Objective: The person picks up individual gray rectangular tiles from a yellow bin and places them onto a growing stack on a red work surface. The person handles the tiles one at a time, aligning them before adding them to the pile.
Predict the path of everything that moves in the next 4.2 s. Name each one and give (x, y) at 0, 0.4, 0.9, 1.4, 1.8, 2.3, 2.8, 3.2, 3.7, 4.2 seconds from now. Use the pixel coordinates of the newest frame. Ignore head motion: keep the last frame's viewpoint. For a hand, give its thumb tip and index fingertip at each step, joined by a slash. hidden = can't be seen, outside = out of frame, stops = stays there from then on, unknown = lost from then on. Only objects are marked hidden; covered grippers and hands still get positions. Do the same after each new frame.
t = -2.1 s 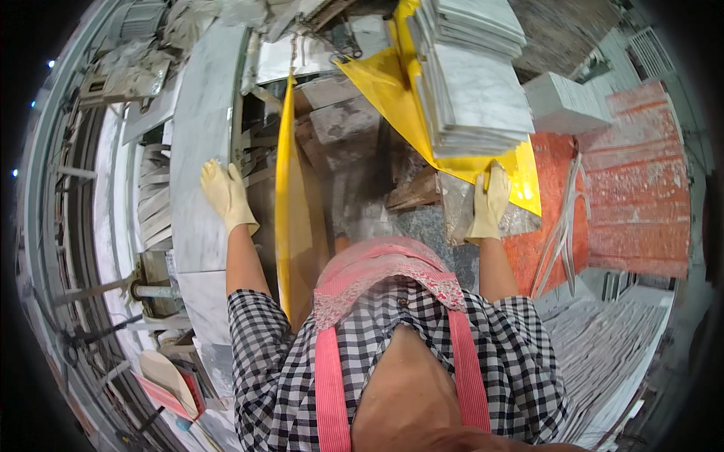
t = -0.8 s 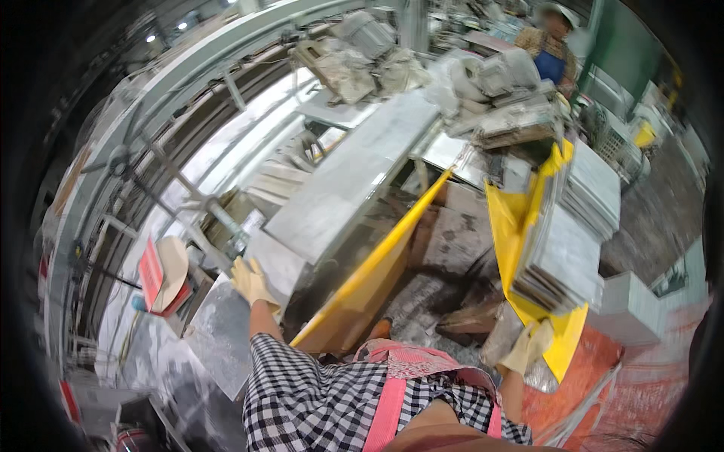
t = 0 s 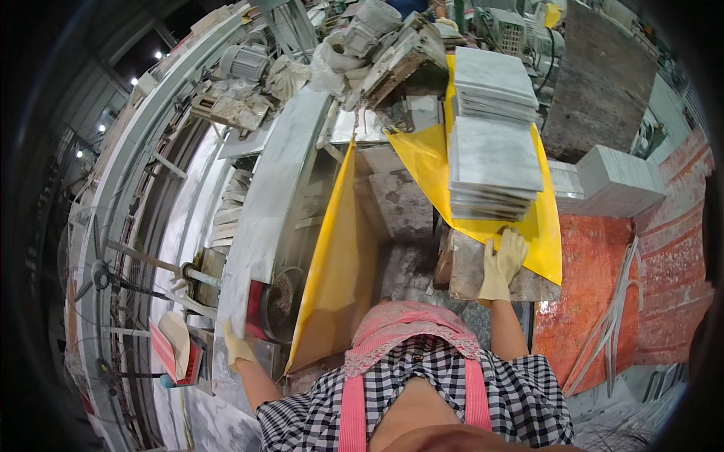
white-gray square marble tile: (232, 320) (287, 263) (399, 249) (405, 266) (451, 276) (467, 277) (483, 279) (491, 279) (462, 273) hidden
gray square marble tile: (250, 246) (250, 246) (250, 246) (250, 246) (250, 246) (250, 246) (253, 264) (253, 267) (228, 235) (461, 270)
left hand: (229, 320)/(235, 321) (253, 271)/(261, 263) (376, 251)/(385, 253) (376, 260)/(393, 257) (427, 266)/(437, 263) (389, 231)/(392, 230) (242, 248)/(233, 253) (227, 252)/(228, 258) (190, 234)/(196, 232) (441, 236)/(439, 242)
right hand: (491, 240)/(507, 228) (492, 237)/(506, 227) (520, 302)/(511, 298) (492, 290)/(480, 289) (483, 300)/(472, 305) (491, 297)/(483, 298) (502, 302)/(496, 303) (507, 302)/(503, 304) (491, 291)/(481, 296) (509, 286)/(491, 282)

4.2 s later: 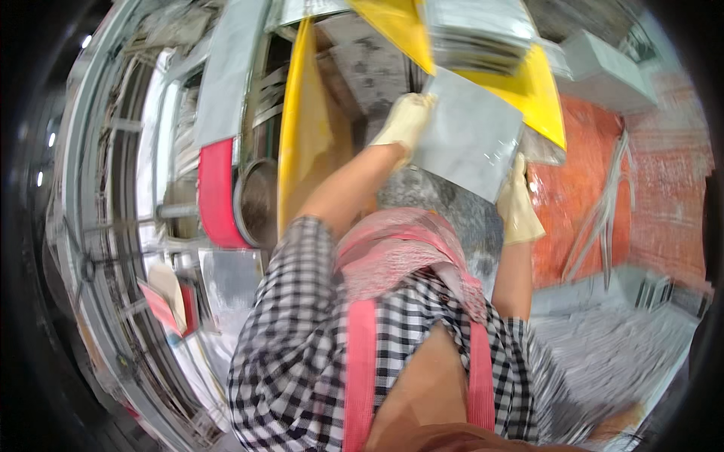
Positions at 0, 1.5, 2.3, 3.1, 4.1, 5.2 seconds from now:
gray square marble tile: (466, 133) (504, 139) hidden hidden hidden hidden
gray square marble tile: (222, 111) (228, 101) (475, 127) (527, 153) (501, 144) hidden
gray veined marble tile: hidden (266, 37) (266, 37) (229, 65) (364, 92) (494, 144)
left hand: (435, 98)/(432, 107) (187, 100)/(191, 106) (443, 112)/(430, 127) (256, 79)/(266, 79) (317, 144)/(319, 111) (459, 100)/(451, 87)
right hand: (516, 154)/(494, 151) (529, 159)/(516, 160) (503, 147)/(500, 152) (546, 167)/(542, 166) (534, 166)/(523, 166) (528, 165)/(522, 169)

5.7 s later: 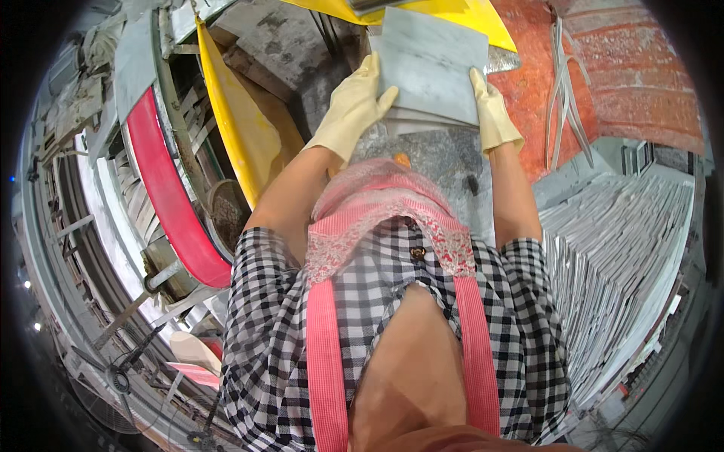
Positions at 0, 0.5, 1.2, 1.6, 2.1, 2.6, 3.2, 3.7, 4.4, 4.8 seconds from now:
gray veined marble tile: (432, 66) (435, 65) (432, 70) (443, 69) (459, 77) (460, 82) (462, 78) hidden hidden hidden
gray marble tile with dark streaks: (135, 70) (135, 70) (135, 70) (135, 70) (133, 86) (121, 90) (341, 53) (437, 64) (420, 71) (400, 69)
left hand: (396, 92)/(369, 53) (410, 103)/(370, 57) (411, 107)/(375, 75) (229, 69)/(225, 60) (147, 99)/(156, 91) (123, 100)/(136, 95) (274, 104)/(279, 105) (397, 76)/(386, 90) (372, 71)/(372, 85) (346, 67)/(339, 77)
right hand: (473, 70)/(466, 79) (473, 68)/(468, 76) (474, 74)/(464, 71) (480, 74)/(472, 85) (499, 88)/(490, 95) (508, 99)/(501, 100) (492, 87)/(483, 87) (460, 80)/(464, 73) (457, 75)/(450, 74) (440, 78)/(424, 77)

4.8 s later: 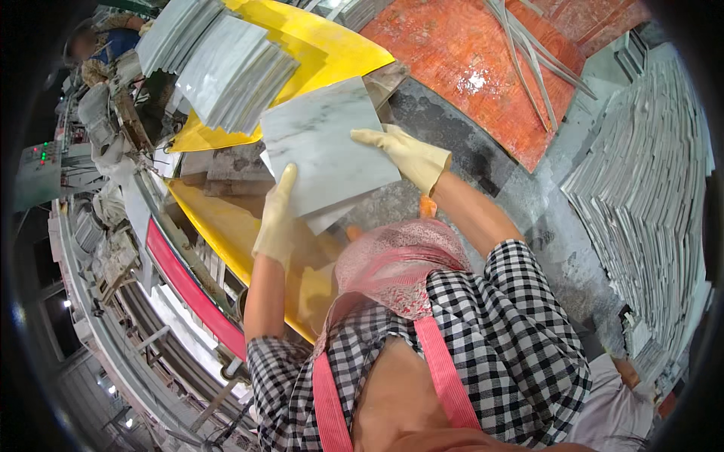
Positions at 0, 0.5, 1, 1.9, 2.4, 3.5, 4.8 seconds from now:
gray marble tile with dark streaks: (328, 145) (493, 146) (533, 48) (399, 25) (409, 54) (426, 49) (423, 41)
left hand: (292, 165)/(301, 168) (463, 133)/(435, 138) (508, 57)/(495, 71) (398, 62)/(415, 62) (408, 84)/(418, 84) (395, 66)/(403, 69) (402, 51)/(403, 59)
right hand: (362, 133)/(361, 132) (529, 156)/(522, 158) (571, 75)/(574, 81) (420, 31)/(419, 17) (433, 61)/(427, 48) (455, 41)/(456, 62) (449, 63)/(432, 51)

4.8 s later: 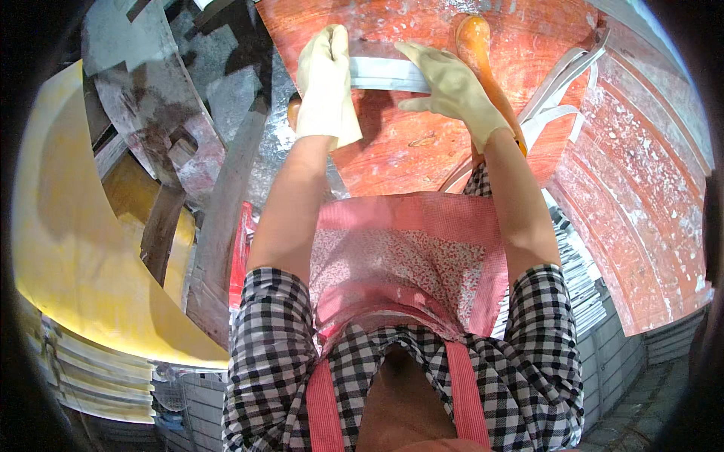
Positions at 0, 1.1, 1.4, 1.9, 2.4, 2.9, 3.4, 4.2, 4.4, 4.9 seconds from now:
gray marble tile with dark streaks: (385, 75) (361, 71) (365, 74) (351, 73) (359, 65) (367, 73) (345, 115) hidden outside outside
left hand: (340, 29)/(336, 30) (326, 43)/(316, 29) (338, 97)/(339, 35) (291, 87)/(275, 78) (335, 91)/(352, 89) (334, 95)/(353, 93) (319, 110)/(343, 99) outside outside outside
right hand: (404, 88)/(400, 46) (395, 85)/(398, 66) (394, 83)/(397, 67) (396, 75)/(397, 68) (385, 80)/(390, 46) (366, 86)/(405, 59) (348, 148)/(399, 108) unknown

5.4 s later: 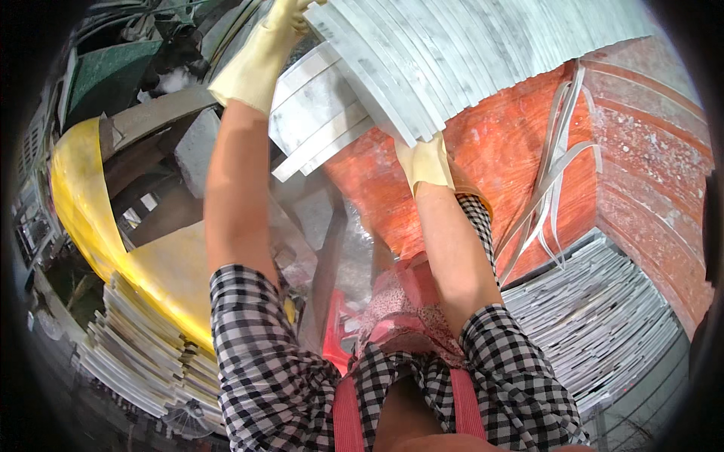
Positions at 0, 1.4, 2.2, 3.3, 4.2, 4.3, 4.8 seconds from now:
gray marble tile with dark streaks: (368, 77) (360, 81) (370, 62) (369, 66) (382, 71) (382, 71) hidden
left hand: outside outside/(334, 10) outside/(330, 1) outside/(324, 3) outside outside outside
right hand: (435, 108)/(417, 99) (435, 88)/(423, 72) (440, 82)/(440, 71) (488, 81)/(474, 75) (476, 85)/(476, 80) (515, 92)/(509, 82) (510, 118)/(489, 102)

